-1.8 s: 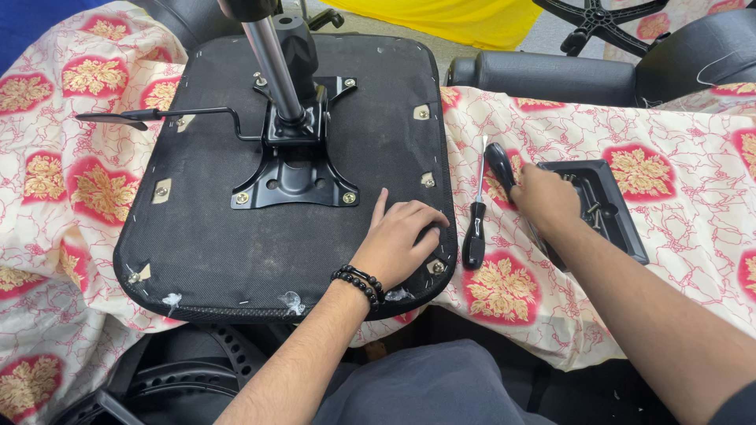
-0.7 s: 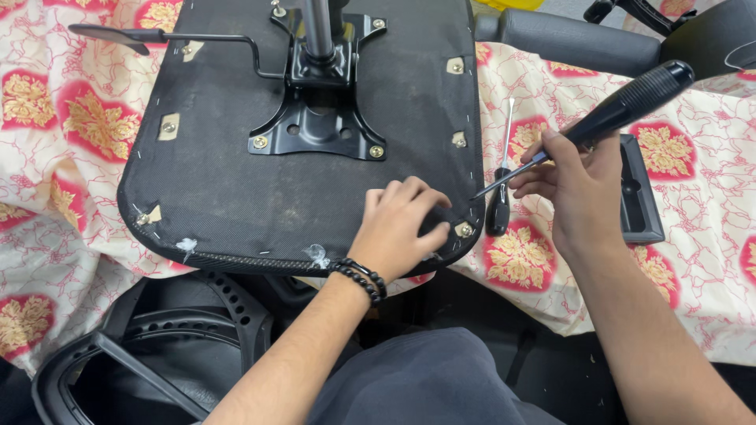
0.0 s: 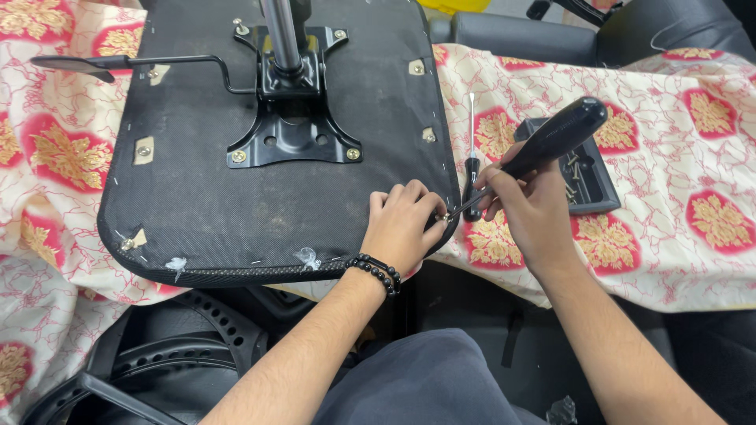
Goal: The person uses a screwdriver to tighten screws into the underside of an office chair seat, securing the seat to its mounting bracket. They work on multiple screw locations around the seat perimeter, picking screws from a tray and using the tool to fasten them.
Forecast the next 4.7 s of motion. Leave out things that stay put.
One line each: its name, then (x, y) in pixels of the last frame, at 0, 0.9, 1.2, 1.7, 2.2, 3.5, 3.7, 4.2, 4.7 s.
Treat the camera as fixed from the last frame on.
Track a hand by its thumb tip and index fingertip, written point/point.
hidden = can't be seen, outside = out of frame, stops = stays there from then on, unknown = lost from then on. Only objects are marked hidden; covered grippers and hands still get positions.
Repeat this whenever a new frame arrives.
short black-handled Phillips screwdriver: (532, 153) (533, 149) (534, 157) (566, 137) (508, 141) (531, 154) stops
long black-handled flathead screwdriver: (472, 169) (472, 169) (472, 169) (472, 169) (472, 169) (570, 124) (587, 131) (599, 138) (597, 134)
left hand: (444, 225)/(441, 214) (462, 219)/(454, 210) (461, 224)/(457, 213) (463, 223)/(459, 210) (464, 223)/(458, 214) (447, 201)/(434, 173) (453, 208)/(443, 176) (456, 218)/(459, 211) (468, 225)/(461, 219)
right hand: (495, 173)/(506, 158) (494, 172)/(495, 155) (489, 168)/(489, 161) (525, 152)/(523, 142) (490, 152)/(507, 138) (607, 101)/(619, 96) (632, 96)/(640, 96) (655, 86)/(657, 87) (587, 116)/(585, 108)

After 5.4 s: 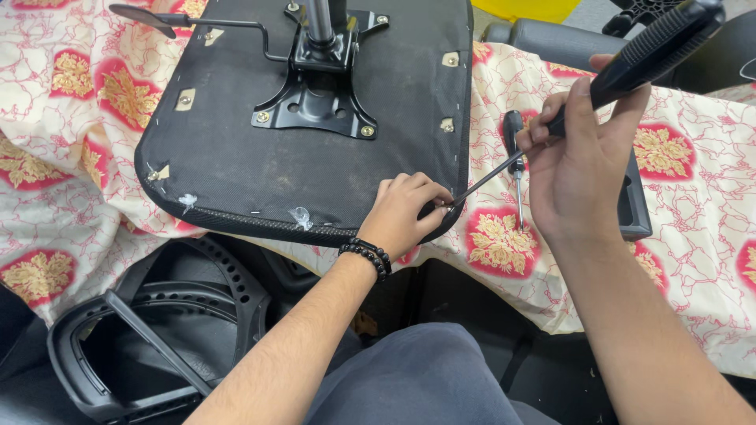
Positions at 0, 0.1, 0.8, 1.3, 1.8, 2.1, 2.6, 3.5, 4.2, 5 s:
long black-handled flathead screwdriver: (567, 118) (569, 119) (554, 113) (502, 113) (494, 117) (500, 113) (494, 112) (503, 120) (505, 120) (490, 142)
left hand: (442, 211)/(448, 202) (443, 212)/(447, 201) (445, 214)/(446, 204) (447, 211)/(446, 202) (448, 215)/(447, 206) (447, 217)/(443, 203) (451, 214)/(450, 200) (458, 215)/(456, 194) (462, 209)/(446, 199) (453, 221)/(445, 205)
right hand: (580, 88)/(597, 73) (579, 88)/(600, 75) (559, 89)/(617, 68) (478, 122)/(488, 117) (526, 122)/(486, 108) (525, 120)/(501, 105) (519, 117)/(489, 98) (541, 101)/(481, 115) (531, 107)/(489, 101) (527, 105)/(483, 107)

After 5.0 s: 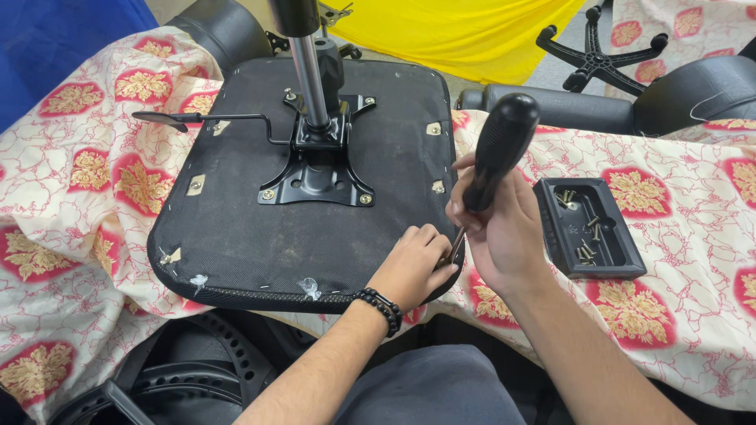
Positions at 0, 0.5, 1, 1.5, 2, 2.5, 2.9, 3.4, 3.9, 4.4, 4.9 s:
long black-handled flathead screwdriver: (480, 195) (549, 165) (502, 197) (484, 203) stops
left hand: (457, 268)/(447, 254) (457, 270)/(439, 261) (448, 272)/(443, 261) (446, 266)/(429, 263) (411, 263)/(412, 251) (402, 255)/(404, 252) (403, 253)/(405, 252) (399, 258)/(406, 256) (399, 258)/(409, 258) (401, 259)/(409, 255) (404, 252)/(410, 253)
right hand: (507, 162)/(469, 166) (575, 144)/(536, 147) (492, 210)/(504, 190) (451, 245)/(462, 245) (444, 267)/(454, 248) (445, 268)/(439, 251) (453, 269)/(446, 258) (445, 269)/(448, 248) (440, 271)/(433, 253) (447, 274)/(455, 252) (439, 274)/(452, 260)

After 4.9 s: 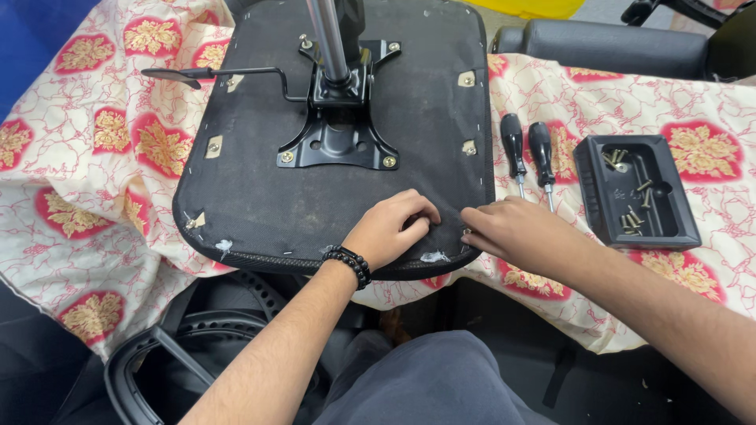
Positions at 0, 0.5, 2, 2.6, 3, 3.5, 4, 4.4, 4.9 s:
short black-handled Phillips screwdriver: (543, 165) (543, 165) (543, 165) (550, 152) (562, 86) (541, 84) (521, 78) (511, 72) (515, 74)
brass screw: (468, 233) (563, 195) hidden hidden hidden hidden hidden hidden hidden
left hand: (427, 220)/(434, 221) (427, 216)/(433, 215) (469, 187)/(463, 155) (473, 177)/(469, 139) (473, 172)/(470, 136) (475, 157)/(478, 137) (487, 135)/(480, 132) (479, 141)/(478, 131) (473, 144)/(478, 135)
right hand: (464, 243)/(479, 229) (568, 196)/(566, 187) (535, 187)/(542, 182) (542, 168)/(546, 163) (546, 94)/(569, 69) (527, 98)/(561, 55) (501, 81)/(500, 73) (498, 90)/(489, 78) (521, 72)/(499, 59)

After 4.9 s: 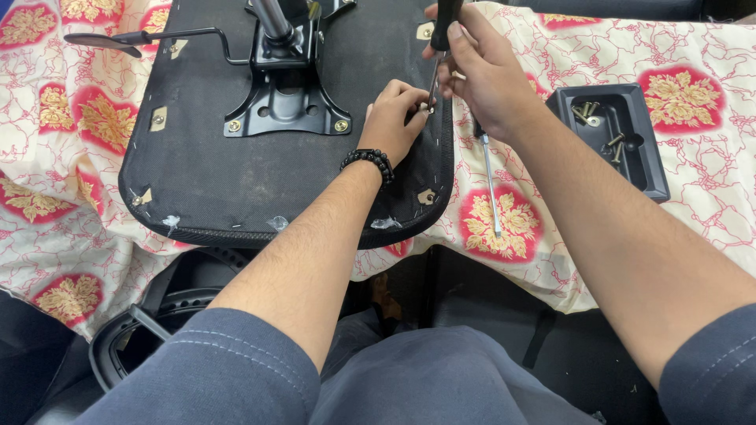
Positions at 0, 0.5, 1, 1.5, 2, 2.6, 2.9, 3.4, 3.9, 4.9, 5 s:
short black-handled Phillips screwdriver: (442, 33) (447, 32) (443, 32) (439, 14) (480, 25) (504, 113) (502, 153) stops
left hand: (425, 115)/(430, 104) (431, 117)/(429, 104) (433, 117)/(427, 104) (432, 117)/(426, 103) (434, 117)/(424, 108) (423, 116)/(423, 87) (417, 96)/(422, 87) (407, 93)/(407, 85) (407, 92)/(404, 82) (399, 109)/(402, 100) (399, 113)/(401, 102)
right hand: (452, 31)/(433, 18) (461, 30)/(457, 12) (462, 21)/(448, 20) (429, 37)/(438, 30) outside/(465, 11) (496, 131)/(519, 125) (482, 101)/(492, 78) (437, 112)/(414, 96) (427, 106)/(442, 91) (431, 120)/(425, 119) (442, 94)/(445, 88)

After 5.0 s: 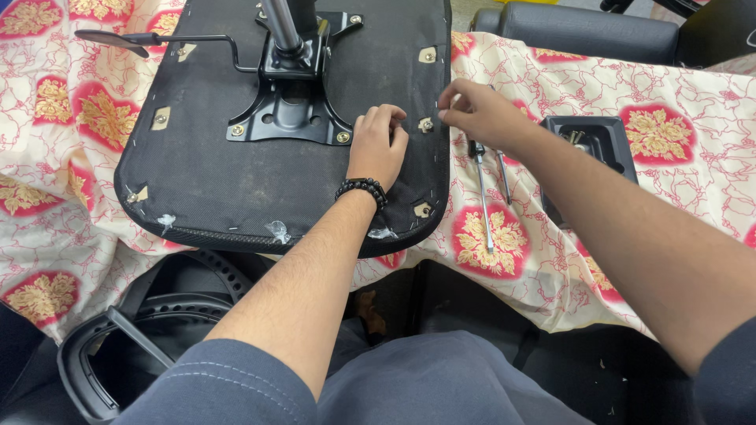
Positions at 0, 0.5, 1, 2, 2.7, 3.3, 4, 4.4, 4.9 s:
left hand: (398, 130)/(401, 120) (396, 135)/(398, 124) (395, 135)/(400, 131) (398, 143)/(402, 140) (395, 146)/(399, 142) stops
right hand: (441, 116)/(443, 111) (425, 119)/(440, 115) (428, 137)/(443, 127) (421, 140)/(419, 127) (419, 142)/(414, 129) (423, 132)/(439, 128) (421, 132)/(431, 124) (412, 132)/(429, 120) (415, 137)/(420, 126)

